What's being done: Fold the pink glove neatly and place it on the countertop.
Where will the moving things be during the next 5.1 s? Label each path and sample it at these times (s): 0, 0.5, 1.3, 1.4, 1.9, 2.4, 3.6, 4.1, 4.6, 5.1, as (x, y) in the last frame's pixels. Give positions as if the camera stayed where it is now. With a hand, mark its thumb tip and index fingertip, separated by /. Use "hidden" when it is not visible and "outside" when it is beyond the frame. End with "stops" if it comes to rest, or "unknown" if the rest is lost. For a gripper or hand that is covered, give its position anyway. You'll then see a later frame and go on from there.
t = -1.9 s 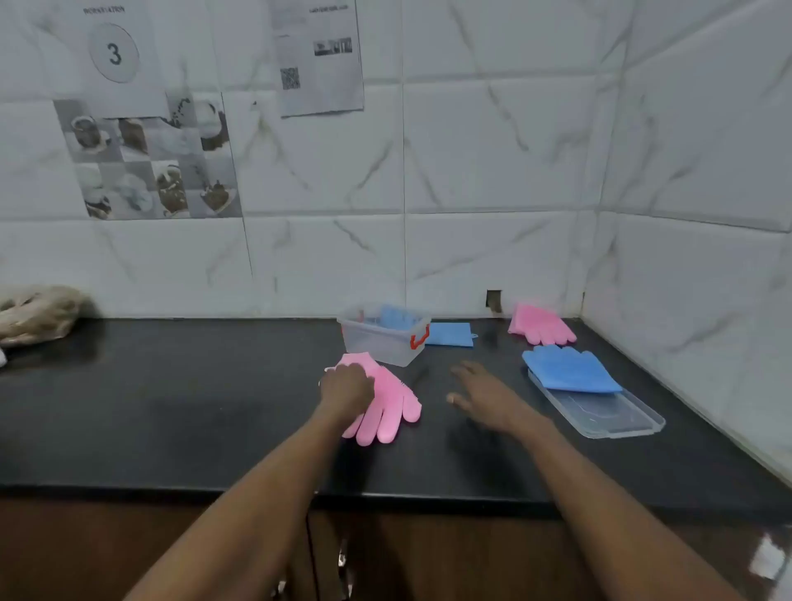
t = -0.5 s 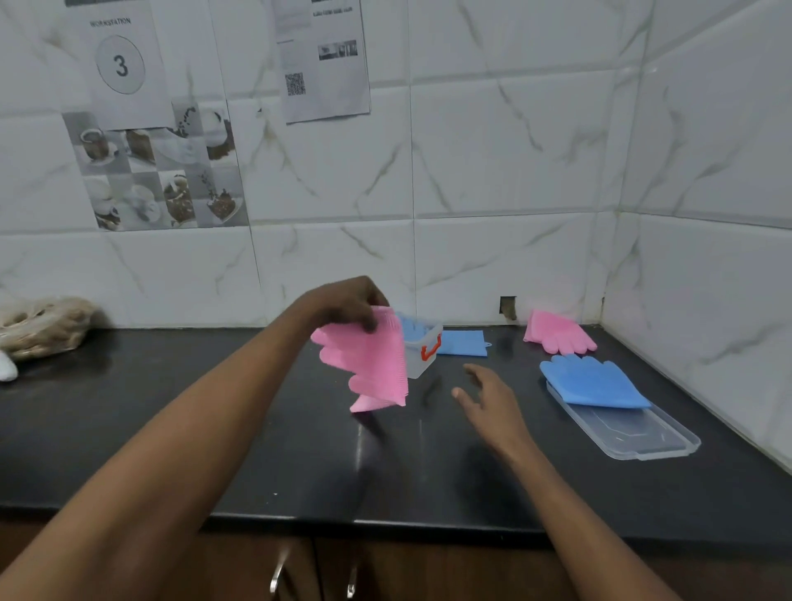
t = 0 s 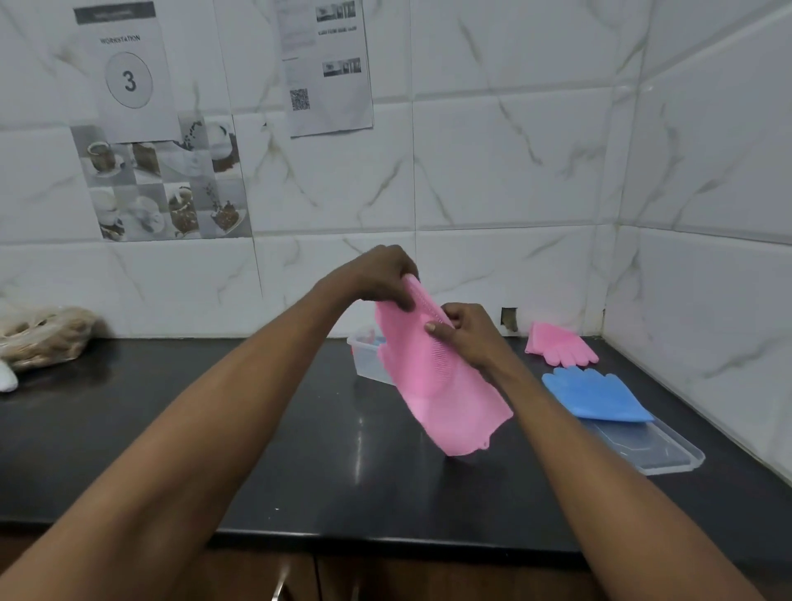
pink silicone glove: (439, 378) (452, 351) (421, 348) (422, 337) (428, 382) (424, 447) (431, 451) stops
pink silicone glove: (559, 346) (559, 346) (559, 346) (559, 346) (559, 346) (559, 346) (559, 346) (544, 339) (546, 338) (505, 283)
left hand: (409, 307)/(413, 302) (408, 267)/(411, 285) (431, 250)/(434, 249) (431, 245)/(433, 244) (350, 344)/(351, 339) (338, 427)/(329, 441) (427, 443)/(419, 420) unknown
right hand: (425, 324)/(431, 331) (453, 297)/(442, 301) (440, 346)/(438, 331) (433, 386)/(433, 370) (499, 387)/(502, 379) (510, 430)/(512, 441) (460, 444)/(468, 422) (549, 359)/(559, 348) (569, 329)/(567, 329) (515, 247)/(512, 242)

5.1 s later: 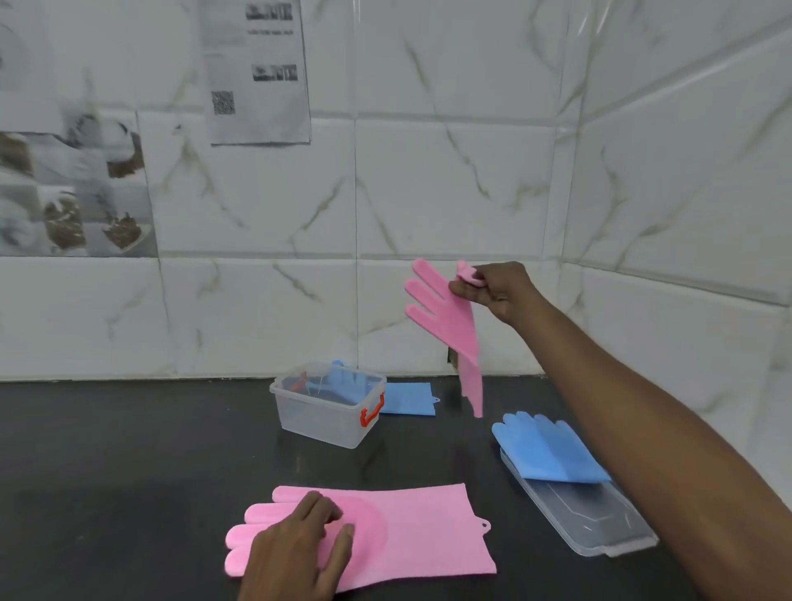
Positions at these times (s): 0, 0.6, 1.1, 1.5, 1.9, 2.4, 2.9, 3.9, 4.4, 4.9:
pink silicone glove: (454, 325) (385, 400) (364, 393) (364, 397) (422, 414) (357, 384) (362, 420) (363, 523) (371, 529) (371, 531)
left hand: (357, 541)/(348, 542) (359, 330)/(364, 322) (342, 302)/(359, 293) (327, 302)/(342, 305) (344, 333)/(375, 390) (307, 365)/(351, 344) (245, 354)/(300, 376) (282, 516)/(267, 519) (263, 486)/(261, 472) (370, 540)/(375, 494)
right hand: (464, 284)/(462, 279) (428, 299)/(420, 309) (398, 362)/(391, 360) (394, 336)/(393, 334) (380, 338)/(382, 350) (467, 410)/(425, 451) (449, 410)/(447, 392) (462, 498)/(464, 492) (465, 502)/(471, 496) (496, 524)/(491, 522)

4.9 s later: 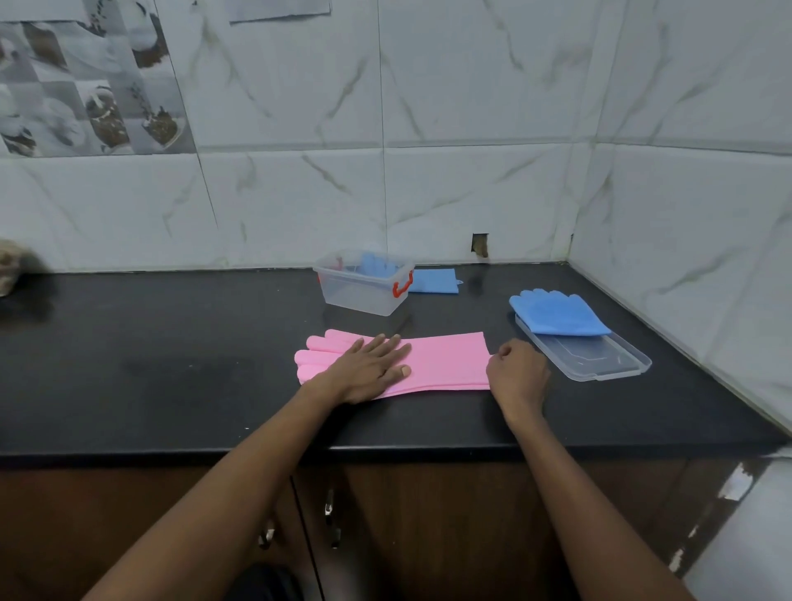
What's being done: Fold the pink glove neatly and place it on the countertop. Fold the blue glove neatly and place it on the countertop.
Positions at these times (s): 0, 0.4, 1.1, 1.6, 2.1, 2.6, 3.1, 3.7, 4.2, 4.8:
pink silicone glove: (408, 389) (408, 389) (382, 387) (350, 375) (352, 385) (367, 385) (327, 358) (310, 350) (306, 344) (306, 344)
pink silicone glove: (406, 363) (406, 363) (390, 363) (373, 356) (363, 364) (372, 367) (334, 345) (316, 336) (316, 328) (316, 328)
left hand: (406, 367)/(409, 342) (411, 378)/(417, 346) (417, 367)/(424, 350) (359, 362)/(355, 361) (336, 320)/(327, 320) (374, 357)/(362, 339) (331, 339)/(306, 338) (302, 333)/(272, 332) (321, 329)/(327, 322) (325, 344)/(326, 323)
right hand: (506, 359)/(503, 358) (504, 358)/(516, 370) (469, 344)/(477, 336) (353, 374)/(359, 360) (392, 368)/(386, 352) (424, 349)/(431, 340) (441, 350)/(437, 345) (444, 354)/(438, 347) (454, 311)/(451, 303) (449, 289)/(447, 287)

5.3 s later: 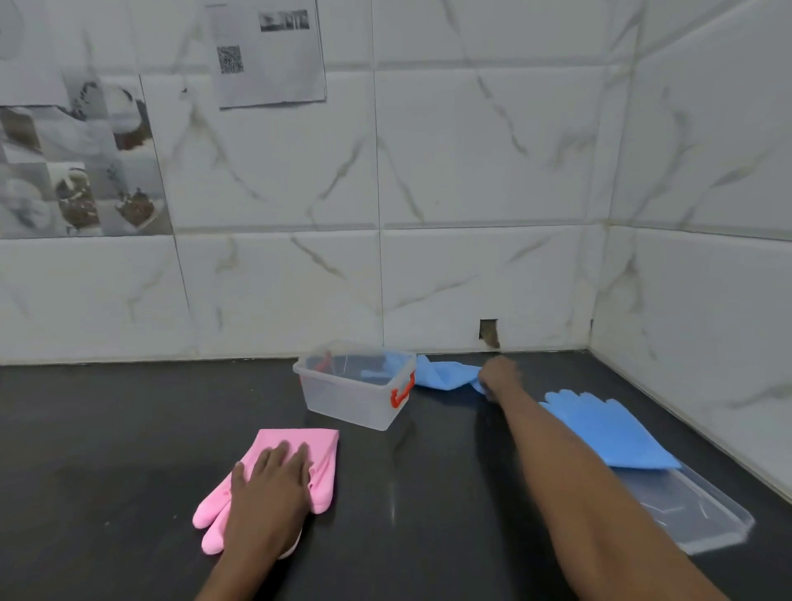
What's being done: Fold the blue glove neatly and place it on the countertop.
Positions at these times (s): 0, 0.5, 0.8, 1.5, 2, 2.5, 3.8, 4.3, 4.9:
blue silicone glove: (436, 373) (474, 311) (495, 302) (486, 331) (487, 359) (460, 361) (456, 353) (445, 526) (461, 534)
left hand: (297, 464)/(306, 433) (295, 468)/(305, 438) (306, 444)/(309, 458) (455, 362)/(458, 353) (459, 306)/(452, 300) (444, 317)/(444, 320) (377, 412)/(391, 402) (349, 490)/(326, 492) (409, 529)/(415, 497)
right hand: (492, 383)/(488, 382) (478, 269)/(487, 268) (535, 208)/(523, 220) (538, 203)/(526, 201) (525, 262)/(519, 254) (483, 222)/(480, 228) (525, 265)/(536, 258) (559, 498)/(572, 516) (579, 497)/(596, 518)

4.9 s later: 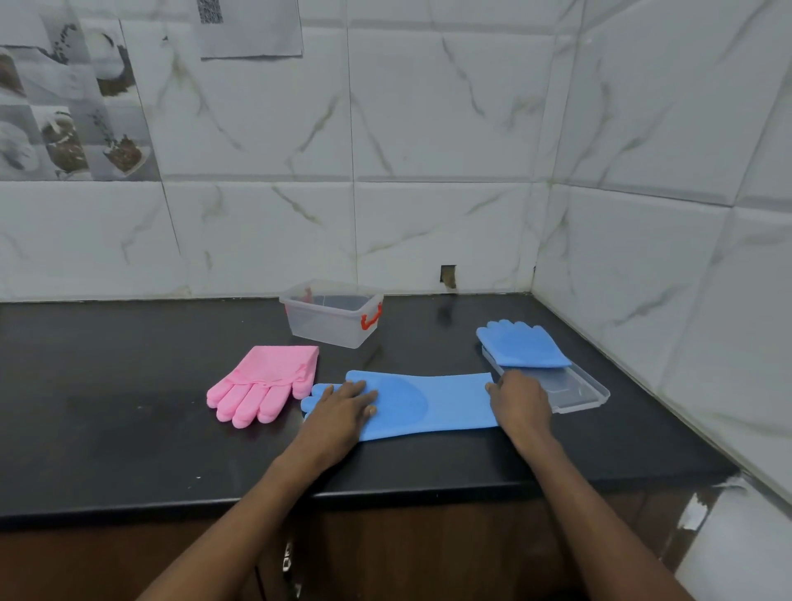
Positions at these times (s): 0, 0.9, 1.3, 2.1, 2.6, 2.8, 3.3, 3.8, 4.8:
blue silicone glove: (408, 404) (420, 405) (423, 414) stops
blue silicone glove: (522, 344) (522, 344) (522, 344) (538, 340) (495, 251) (460, 243) (425, 283) (396, 258) (414, 283)
left hand: (372, 402)/(377, 385) (375, 390)/(377, 373) (390, 403)/(386, 372) (393, 403)/(388, 371) (440, 268)/(446, 283) (453, 175)/(459, 218) (391, 225)/(401, 223) (379, 181)/(396, 161) (381, 221)/(384, 225)
right hand: (494, 381)/(504, 393) (524, 380)/(525, 394) (486, 369)/(487, 380) (499, 323)/(497, 326) (518, 178)/(511, 186) (477, 169)/(476, 175) (408, 213)/(402, 211) (405, 218)/(402, 213) (434, 225)/(416, 224)

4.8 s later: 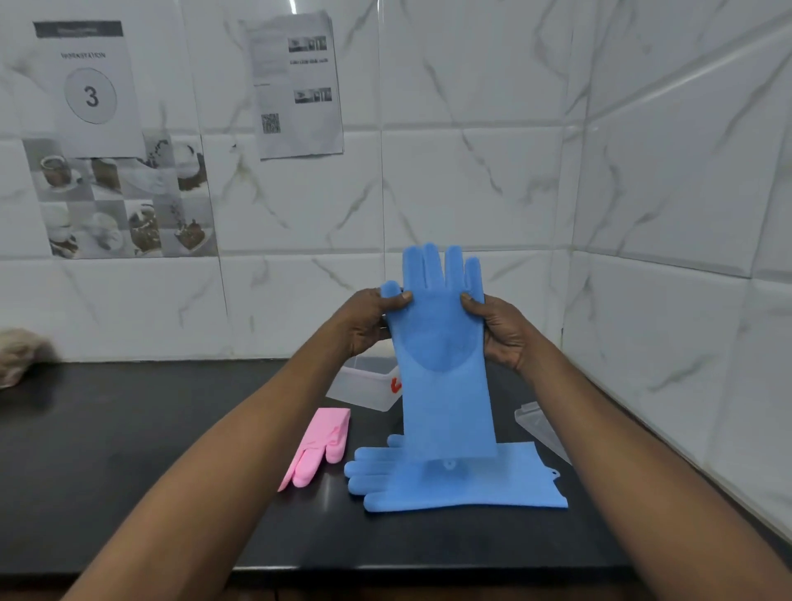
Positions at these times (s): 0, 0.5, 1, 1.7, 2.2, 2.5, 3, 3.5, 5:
blue silicone glove: (455, 481) (455, 481) (455, 481) (455, 481) (455, 481) (455, 481) (455, 481) (455, 481) (455, 497)
blue silicone glove: (442, 351) (399, 368) (429, 357) (447, 450) (450, 465) (450, 461) (447, 466) (447, 466) (455, 468)
left hand: (411, 295)/(414, 298) (403, 348)/(414, 346) (370, 368)/(390, 323) (379, 430)/(363, 433) (379, 443)/(356, 448) (377, 452)/(356, 443) (379, 453)/(359, 442) (380, 441)/(366, 446) (443, 477)/(461, 455)
right hand: (459, 298)/(443, 296) (384, 366)/(395, 373) (491, 375)/(475, 390) (515, 438)/(519, 436) (520, 453)/(531, 452) (526, 456)/(531, 452) (531, 452)/(536, 445) (540, 453)/(544, 455) (530, 464)/(547, 474)

